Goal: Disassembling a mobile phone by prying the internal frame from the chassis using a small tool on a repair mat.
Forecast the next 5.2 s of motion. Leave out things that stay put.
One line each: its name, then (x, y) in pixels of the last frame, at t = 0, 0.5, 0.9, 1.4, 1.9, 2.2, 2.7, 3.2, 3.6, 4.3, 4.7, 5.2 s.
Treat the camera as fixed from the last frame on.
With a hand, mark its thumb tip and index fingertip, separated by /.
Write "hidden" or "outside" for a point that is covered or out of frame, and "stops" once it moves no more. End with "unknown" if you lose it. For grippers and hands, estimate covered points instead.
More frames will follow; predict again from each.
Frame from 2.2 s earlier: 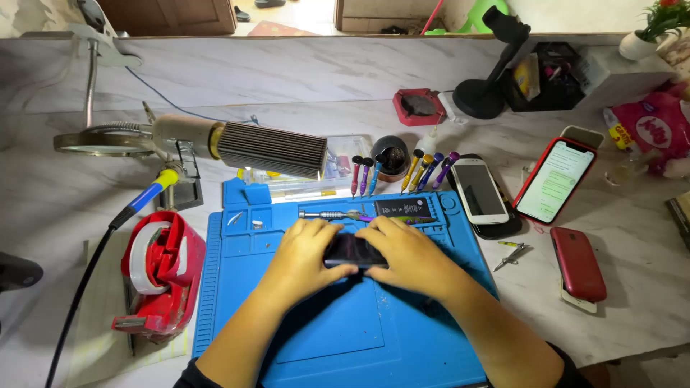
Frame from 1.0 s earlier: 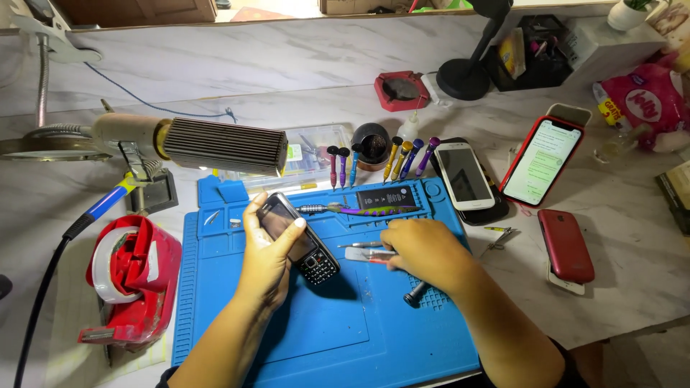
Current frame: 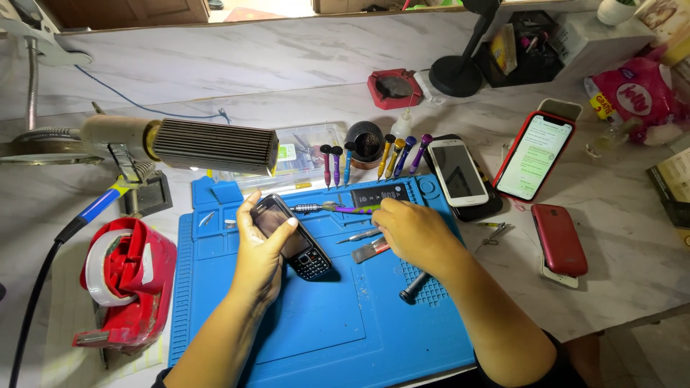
black keypad phone: (290, 237) (286, 234) (288, 234) (299, 240) (302, 240) (304, 240) (303, 241) (305, 240) (304, 239) (310, 252) (321, 256) (322, 256)
flat metal pry tool with red label: (372, 250) (383, 246) (371, 251) (360, 244) (360, 254) (396, 231) (560, 178) (557, 158) (556, 145) (361, 227) (361, 247) (380, 225)
left hand: (295, 221)/(259, 194) (285, 218)/(253, 193) (286, 218)/(254, 193) (302, 227)/(270, 196) (304, 228)/(274, 195) (303, 229)/(275, 196) (303, 228)/(275, 196) (302, 226)/(277, 196) (303, 227)/(278, 197) (308, 224)/(285, 217) (308, 224)/(291, 223) (317, 228)/(310, 219)
right hand: (383, 228)/(379, 228) (417, 214)/(415, 212) (396, 254)/(391, 250) (377, 242)/(374, 239) (368, 250)/(370, 246) (382, 221)/(385, 222) (610, 142)/(580, 137) (547, 158)/(541, 122) (552, 156)/(558, 123) (362, 231)/(351, 225) (384, 239)/(355, 242) (355, 227)/(351, 220)

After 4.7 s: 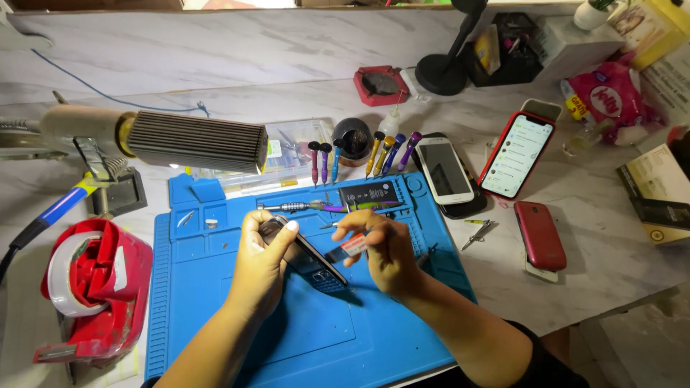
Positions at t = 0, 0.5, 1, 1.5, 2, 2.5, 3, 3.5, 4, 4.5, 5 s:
black keypad phone: (308, 257) (309, 257) (319, 258) (319, 258) (317, 260) (312, 260) (300, 274) (291, 268) (290, 270) (297, 277) (300, 279)
dark gray phone back cover: hidden hidden hidden hidden hidden hidden (308, 246) (313, 226) stops
flat metal pry tool with red label: (351, 247) (372, 221) (365, 232) (358, 238) (359, 242) (348, 269) (362, 234) (371, 219) (319, 275) stops
metal tweezers: (345, 216) (345, 216) (345, 216) (345, 216) (345, 216) (345, 216) (345, 216) (345, 216) (345, 216) (356, 245) (353, 246)
left hand: (294, 223)/(276, 222) (303, 227)/(296, 218) (299, 224)/(298, 220) (304, 228)/(303, 225) (304, 230)/(301, 227) (297, 227)/(293, 225) (281, 252)/(285, 202) (265, 247)/(266, 193) (248, 224)/(265, 202) (223, 219)/(278, 204) (233, 219)/(276, 208)
right hand: (376, 239)/(345, 242) (345, 227)/(339, 219) (339, 238)/(340, 228) (338, 240)/(345, 232) (337, 246)/(344, 239) (334, 263)/(334, 268) (350, 246)/(350, 244) (362, 231)/(360, 227) (358, 241)/(351, 213) (360, 240)/(360, 230) (362, 241)/(363, 228)

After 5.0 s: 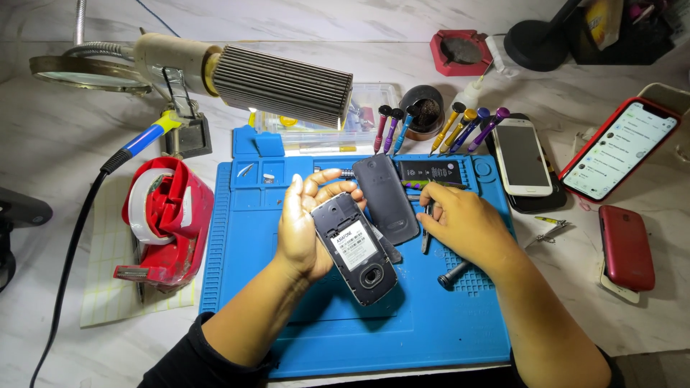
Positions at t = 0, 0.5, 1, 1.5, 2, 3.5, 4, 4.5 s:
black keypad phone: (354, 248) (356, 250) (367, 258) (378, 244) (356, 224) (339, 207) (342, 207) (343, 196)
silver screwdriver with black cap: (454, 275) (454, 275) (454, 275) (464, 274) (447, 223) (389, 254) (403, 257) (407, 254)
metal tweezers: (427, 224) (428, 224) (444, 208) stops
left hand: (296, 177)/(339, 173) (300, 179)/(339, 174) (375, 234)/(378, 186) (367, 210)/(409, 232) (319, 185)/(380, 191) (322, 191)/(355, 182) (329, 192)/(355, 180) (353, 196)/(356, 178)
right hand: (422, 221)/(425, 207) (424, 221)/(427, 207) (468, 185)/(465, 180) (456, 282)/(458, 262) (456, 243)/(479, 244) (386, 256)/(387, 263) (377, 276)/(396, 260) (386, 271)/(396, 252)

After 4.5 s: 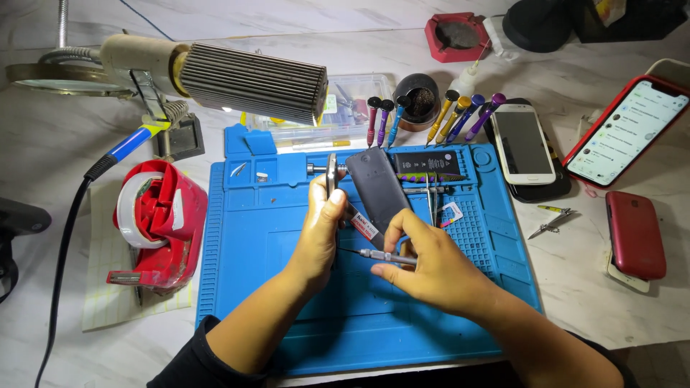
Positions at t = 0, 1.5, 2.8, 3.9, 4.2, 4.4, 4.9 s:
black keypad phone: (332, 194) (323, 202) (346, 208) (326, 204) (328, 206) (335, 209) (340, 207)
silver screwdriver with black cap: (386, 257) (403, 236) (407, 239) (428, 248) (427, 248) (405, 237) (402, 240)
left hand: (340, 194)/(346, 174) (277, 170)/(347, 166) (317, 209)/(367, 200) (278, 183)/(350, 176) (279, 186)/(351, 180) (291, 202)/(355, 180) (313, 202)/(359, 192)
right hand: (378, 269)/(388, 249) (397, 237)/(384, 226) (391, 243)/(386, 223) (417, 241)/(401, 237) (412, 242)/(398, 237) (400, 250)/(393, 231) (383, 233)/(387, 236)

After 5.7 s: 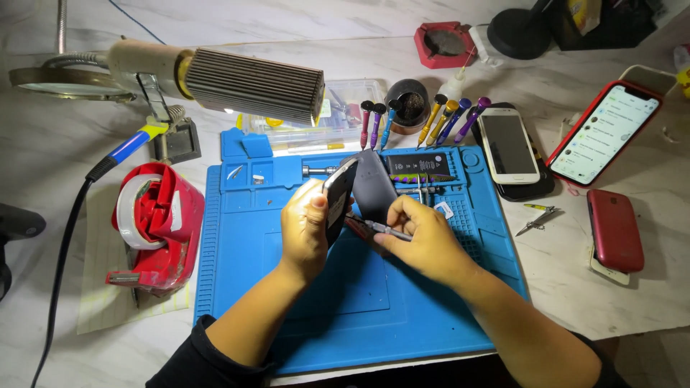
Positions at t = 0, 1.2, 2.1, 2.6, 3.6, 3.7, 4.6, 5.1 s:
black keypad phone: (339, 200) (335, 203) (313, 199) (306, 196) (339, 209) stops
silver screwdriver with black cap: (386, 230) (375, 232) (396, 233) (383, 237) (362, 220) (362, 220) (356, 241) (356, 242)
left hand: (319, 193)/(348, 201) (315, 189)/(346, 194) (268, 166)/(337, 170) (257, 169)/(327, 167) (345, 216)/(342, 181) (347, 214)/(343, 182) (313, 185)/(336, 168) (316, 185)/(328, 161)
right hand: (378, 237)/(387, 224) (369, 234)/(379, 231) (385, 237)/(379, 227) (383, 243)/(374, 226) (393, 238)/(365, 215) (392, 236)/(364, 215) (374, 250)/(361, 238) (378, 249)/(359, 241)

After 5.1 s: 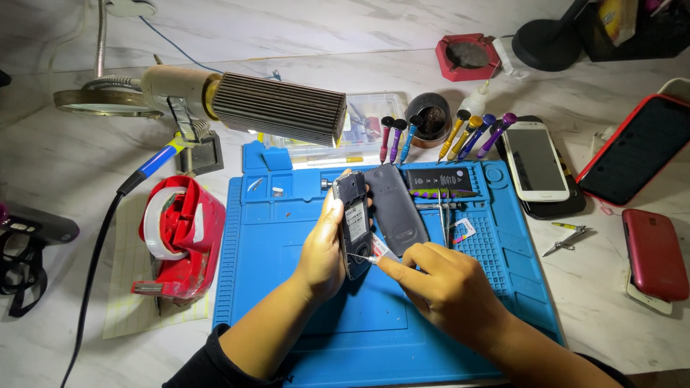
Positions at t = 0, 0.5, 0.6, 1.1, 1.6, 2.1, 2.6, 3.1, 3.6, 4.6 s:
black keypad phone: (355, 225) (358, 225) (358, 225) (357, 225) (351, 222) (347, 220) stops
silver screwdriver with black cap: (376, 261) (403, 274) (400, 273) (408, 270) (391, 274) (386, 280) (386, 279) (388, 281) (396, 282) (396, 275)
left hand: (337, 201)/(349, 176) (346, 206)/(353, 174) (345, 206)/(352, 174) (343, 203)/(350, 173) (327, 197)/(356, 183) (319, 193)/(354, 182) (315, 192)/(348, 182) (325, 199)/(332, 172) stops
right hand: (399, 269)/(380, 260) (395, 280)/(397, 241) (397, 274)/(393, 243) (402, 275)/(400, 238) (393, 283)/(385, 265) (390, 287)/(383, 273) (388, 286)/(381, 272) (389, 289)/(383, 268) (389, 294)/(390, 240) (391, 283)/(383, 265)

